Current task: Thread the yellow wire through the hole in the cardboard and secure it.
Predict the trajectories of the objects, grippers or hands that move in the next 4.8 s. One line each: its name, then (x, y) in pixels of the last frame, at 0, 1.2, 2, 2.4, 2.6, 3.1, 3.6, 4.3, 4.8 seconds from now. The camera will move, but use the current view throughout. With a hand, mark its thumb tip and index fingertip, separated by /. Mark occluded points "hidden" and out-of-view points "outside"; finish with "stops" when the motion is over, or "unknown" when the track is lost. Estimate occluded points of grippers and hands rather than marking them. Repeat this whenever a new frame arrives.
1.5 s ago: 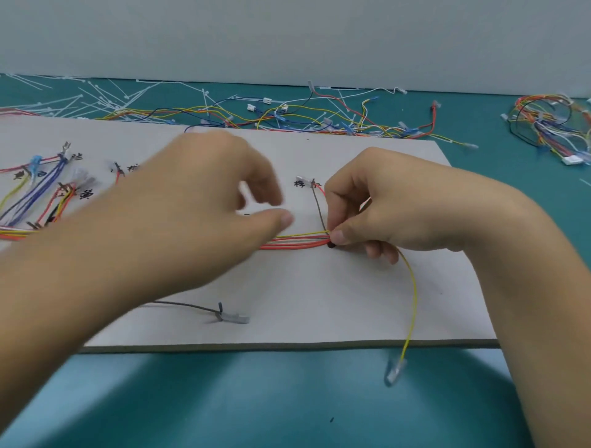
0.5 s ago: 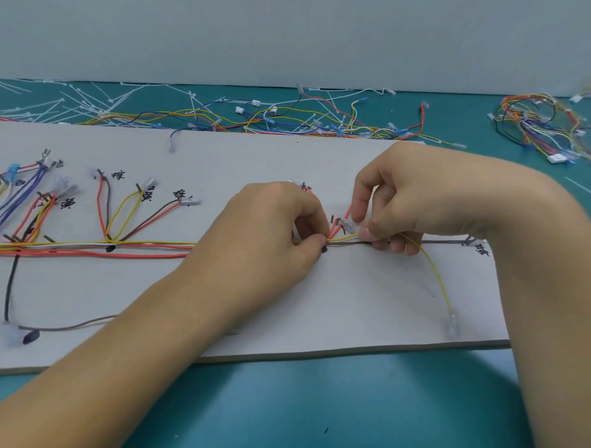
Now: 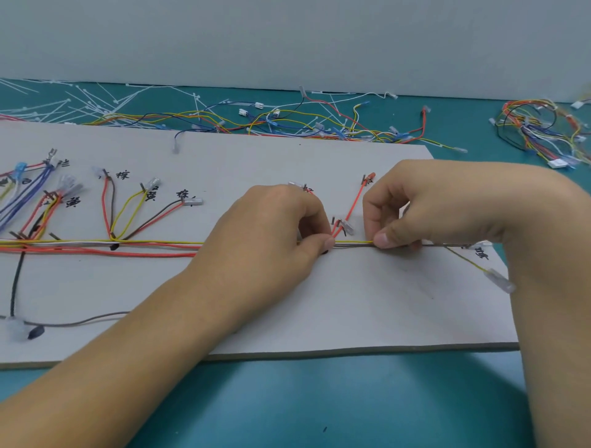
white cardboard wiring board: (189, 226) (189, 220) (222, 286) stops
yellow wire with clear terminal: (353, 243) (341, 240) (289, 237) (289, 238) (290, 239) (298, 236) (301, 236) (301, 241) (299, 241)
left hand: (329, 233)/(323, 237) (331, 236)/(321, 240) (250, 241)/(251, 237) (253, 240)/(260, 228) (258, 240)/(269, 222) (258, 237)/(266, 230) (260, 240)/(257, 234) stops
right hand: (372, 239)/(373, 240) (338, 217)/(339, 223) (333, 270)/(366, 260) (329, 269)/(351, 254) (336, 260)/(347, 255) (375, 227)/(375, 230) (399, 225)/(404, 227) (411, 231)/(413, 231) (409, 229)/(410, 231)

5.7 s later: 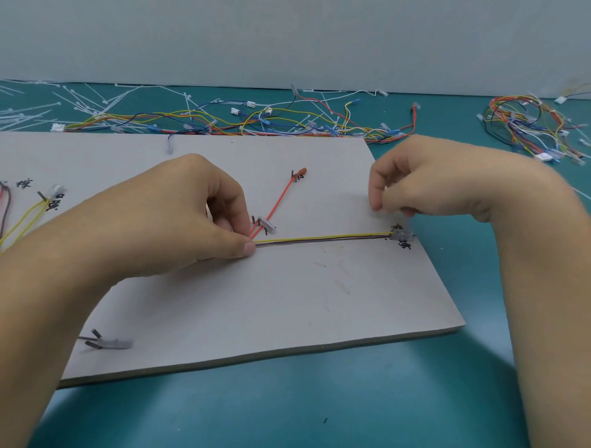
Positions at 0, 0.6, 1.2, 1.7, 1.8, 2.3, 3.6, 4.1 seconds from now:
white cardboard wiring board: (217, 286) (218, 284) (174, 205) (213, 282) (213, 282) (213, 286) (266, 281) (253, 257)
yellow wire with clear terminal: (295, 240) (264, 241) (314, 242) (325, 248) stops
left hand: (258, 244)/(251, 233) (253, 245)/(252, 233) (291, 244)/(284, 246) (243, 195)/(237, 196) (238, 218)/(230, 208) (255, 253)/(249, 250) (312, 238)/(302, 235) (214, 212)/(215, 213)
right hand: (387, 199)/(373, 208) (254, 217)/(252, 221) (303, 217)/(303, 225) (349, 219)/(347, 226) (342, 207)/(340, 215) (315, 188)/(300, 181) (370, 195)/(368, 197) (288, 239)/(301, 232)

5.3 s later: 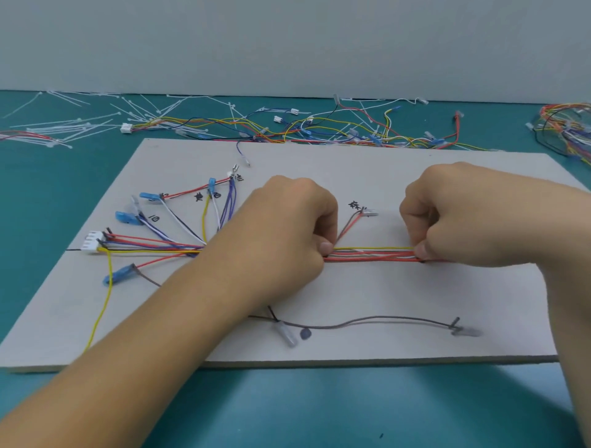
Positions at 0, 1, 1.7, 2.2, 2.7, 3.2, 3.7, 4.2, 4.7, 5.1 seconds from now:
white cardboard wiring board: (346, 268) (308, 269) (338, 268) (375, 265) stops
yellow wire with clear terminal: (98, 321) (98, 321) (98, 321) (98, 321) (215, 377) (290, 349) (348, 309) (339, 231) (354, 255) (342, 252)
left hand: (319, 242)/(326, 244) (264, 251)/(272, 240) (288, 243)/(287, 242) (231, 208)/(245, 210) (205, 298)/(223, 259) (254, 256)/(267, 246) (293, 234)/(285, 230) (301, 240)/(289, 243) (307, 250)/(305, 254) (304, 248)/(298, 234)
right hand: (430, 240)/(415, 245) (329, 250)/(333, 250) (361, 237)/(364, 242) (391, 229)/(386, 234) (385, 229)/(380, 236) (381, 228)/(375, 231) (301, 243)/(310, 230) (356, 228)/(352, 230) (375, 244)/(367, 238) (361, 242)/(367, 249)

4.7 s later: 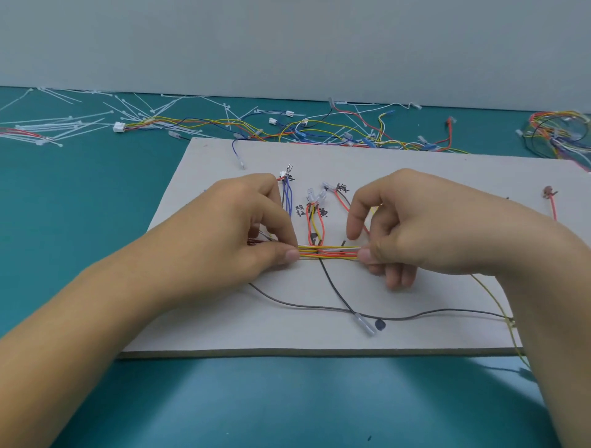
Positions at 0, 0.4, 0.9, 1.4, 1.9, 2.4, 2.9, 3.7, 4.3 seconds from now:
white cardboard wiring board: (351, 272) (351, 272) (347, 269) (310, 260) (336, 264) stops
yellow wire with clear terminal: (346, 259) (335, 255) (333, 254) (304, 247) (346, 260) (351, 283) (347, 292) (338, 285) (346, 291)
left hand: (300, 253)/(297, 257) (297, 251)/(290, 237) (288, 241)/(274, 241) (240, 233)/(238, 217) (275, 241)/(276, 231) (293, 278)/(288, 281) (293, 287)/(284, 290) (289, 300)/(290, 294) (232, 198)/(240, 189)
right hand: (368, 247)/(359, 241) (353, 245)/(359, 252) (357, 236)/(356, 246) (321, 233)/(325, 243) (371, 258)/(373, 264) (371, 281)/(373, 284) (369, 287)/(379, 295) (350, 274)/(350, 282) (332, 221)/(330, 223)

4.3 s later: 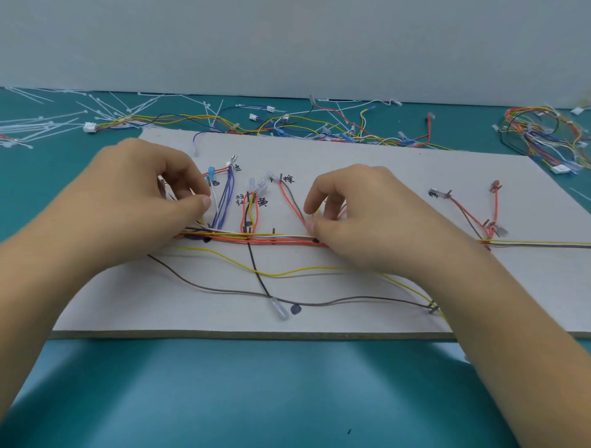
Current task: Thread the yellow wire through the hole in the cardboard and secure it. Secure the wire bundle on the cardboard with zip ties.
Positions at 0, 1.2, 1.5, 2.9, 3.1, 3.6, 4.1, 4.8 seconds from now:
white cardboard wiring board: (309, 257) (316, 265) (318, 275) (326, 278) stops
yellow wire with clear terminal: (305, 269) (305, 269) (305, 269) (305, 269) (328, 284) (334, 286) (330, 285) (326, 287)
left hand: (210, 198)/(217, 188) (228, 241)/(217, 246) (229, 255)/(223, 257) (208, 292)/(224, 242) (223, 283)/(226, 241) (224, 271)/(220, 246) stops
right hand: (311, 218)/(309, 220) (331, 234)/(342, 243) (333, 242)/(349, 250) (312, 224)/(322, 237) (310, 224)/(318, 234) (288, 145)/(281, 155) (292, 137)/(297, 133) (305, 124)/(311, 127)

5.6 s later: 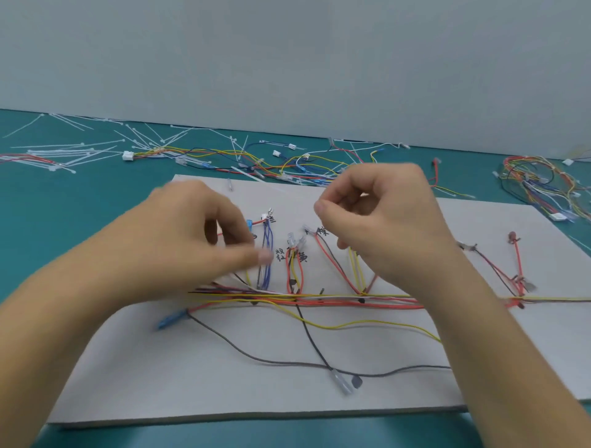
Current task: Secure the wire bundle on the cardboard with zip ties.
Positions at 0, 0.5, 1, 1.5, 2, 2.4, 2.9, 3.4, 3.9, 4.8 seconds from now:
white zip tie: (309, 207) (272, 224) (274, 221) (274, 220) (289, 226) (290, 226) (283, 227) (286, 249) (274, 241) (267, 246)
left hand: (270, 231)/(252, 231) (283, 230)/(286, 229) (279, 225)/(288, 231) (280, 226)/(286, 230) (283, 237)/(286, 243) (282, 235)/(284, 244) (246, 225)/(256, 230) (268, 316)/(268, 281) (258, 304)/(256, 267) (259, 304)/(255, 268)
right hand: (324, 208)/(326, 216) (315, 214)/(313, 217) (323, 226)/(310, 208) (310, 220)/(306, 212) (312, 228)/(311, 216) (311, 234)/(309, 218) (310, 225)/(310, 219) (319, 227)/(318, 223) (303, 225)/(296, 224) (283, 226)/(273, 224)

